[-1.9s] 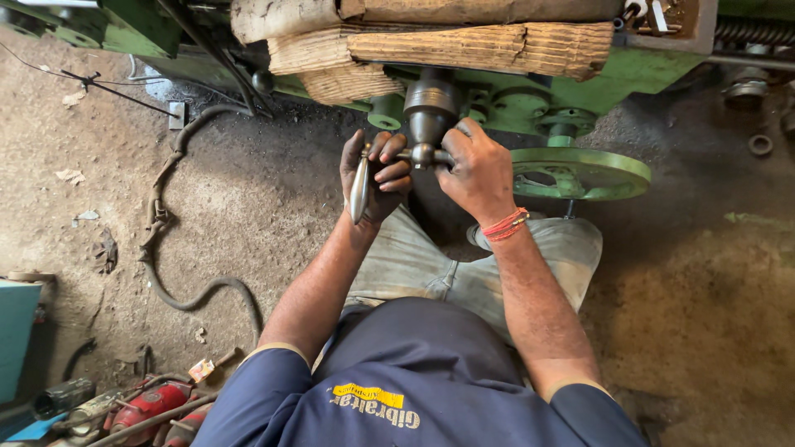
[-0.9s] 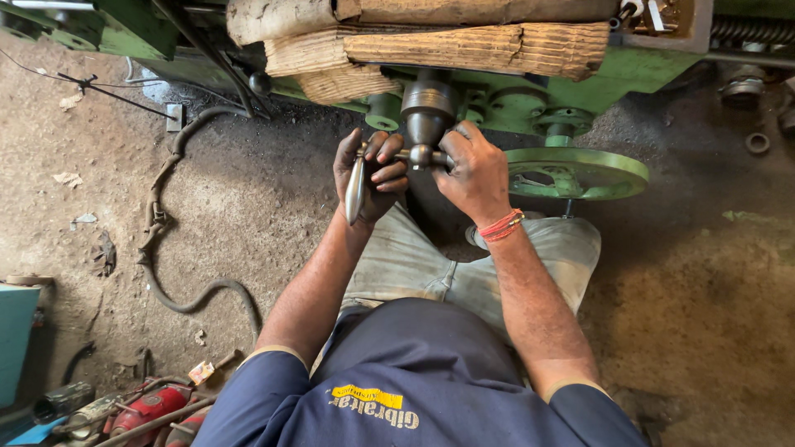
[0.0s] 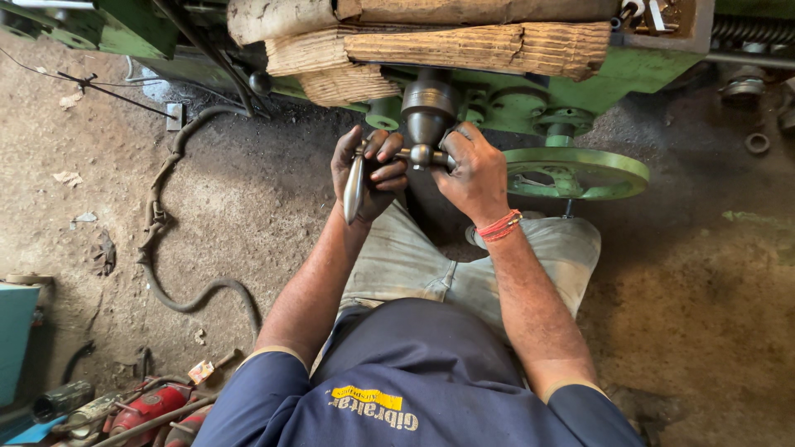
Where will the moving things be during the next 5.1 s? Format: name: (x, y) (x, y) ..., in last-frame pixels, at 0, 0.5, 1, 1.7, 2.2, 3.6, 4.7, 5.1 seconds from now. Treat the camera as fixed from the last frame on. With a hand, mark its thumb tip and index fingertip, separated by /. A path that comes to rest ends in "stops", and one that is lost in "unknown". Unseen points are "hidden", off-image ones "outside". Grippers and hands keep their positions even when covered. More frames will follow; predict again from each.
left hand: (353, 126)/(365, 156) (351, 123)/(364, 155) (353, 123)/(365, 154) (354, 125)/(366, 156) (353, 121)/(364, 155) (350, 113)/(363, 150) (348, 107)/(364, 148) (350, 107)/(366, 148)

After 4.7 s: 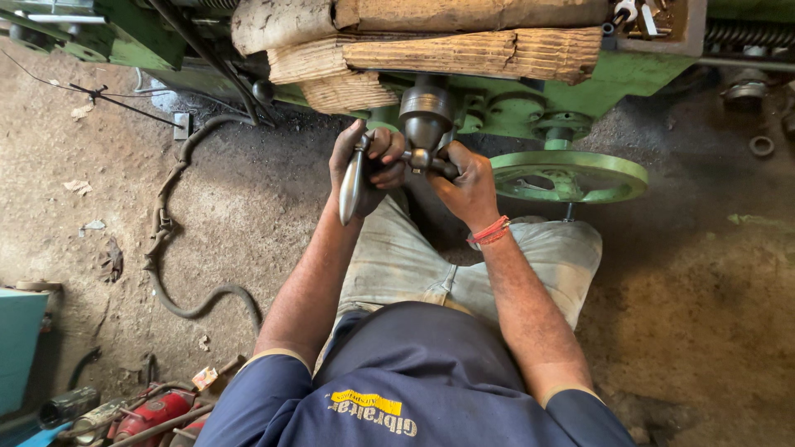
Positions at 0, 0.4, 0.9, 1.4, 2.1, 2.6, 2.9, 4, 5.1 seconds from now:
steel lathe crank handle: (352, 184) (352, 184) (355, 183) (357, 183) (362, 181) (368, 177) (371, 176) (373, 180) (378, 178)
left hand: (352, 119)/(366, 157) (353, 118)/(368, 157) (357, 116)/(371, 156) (358, 116)/(373, 157) (367, 115)/(378, 156) (372, 117)/(393, 152) (371, 118)/(387, 143) (369, 117)/(382, 148) (378, 113)/(391, 147)
right hand: (431, 169)/(442, 164) (431, 169)/(444, 167) (432, 168)/(443, 165) (434, 171)/(441, 165) (476, 156)/(465, 155) (440, 179)/(445, 168) (432, 166)/(443, 167) (426, 170)/(447, 178) (415, 164)/(434, 171)

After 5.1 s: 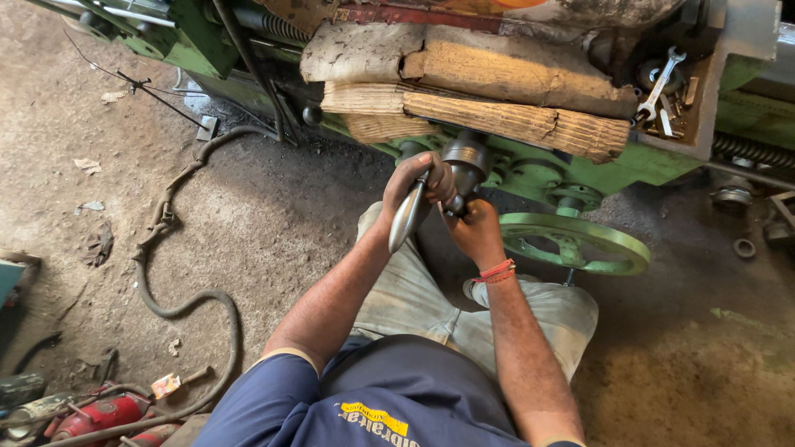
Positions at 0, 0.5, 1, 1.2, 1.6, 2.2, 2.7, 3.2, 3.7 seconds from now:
steel lathe crank handle: (406, 212) (410, 212) (413, 214) (414, 215) (415, 218) (418, 218) (421, 220) stops
left hand: (424, 155)/(428, 186) (426, 156)/(430, 186) (431, 158)/(433, 189) (433, 157)/(435, 189) (433, 162)/(435, 193) (436, 162)/(439, 193) (439, 163)/(441, 195) (444, 165)/(445, 199) (442, 169)/(449, 191)
right hand: (440, 206)/(455, 215) (437, 206)/(448, 215) (439, 206)/(446, 209) (438, 207)/(445, 212) (436, 209)/(442, 216) stops

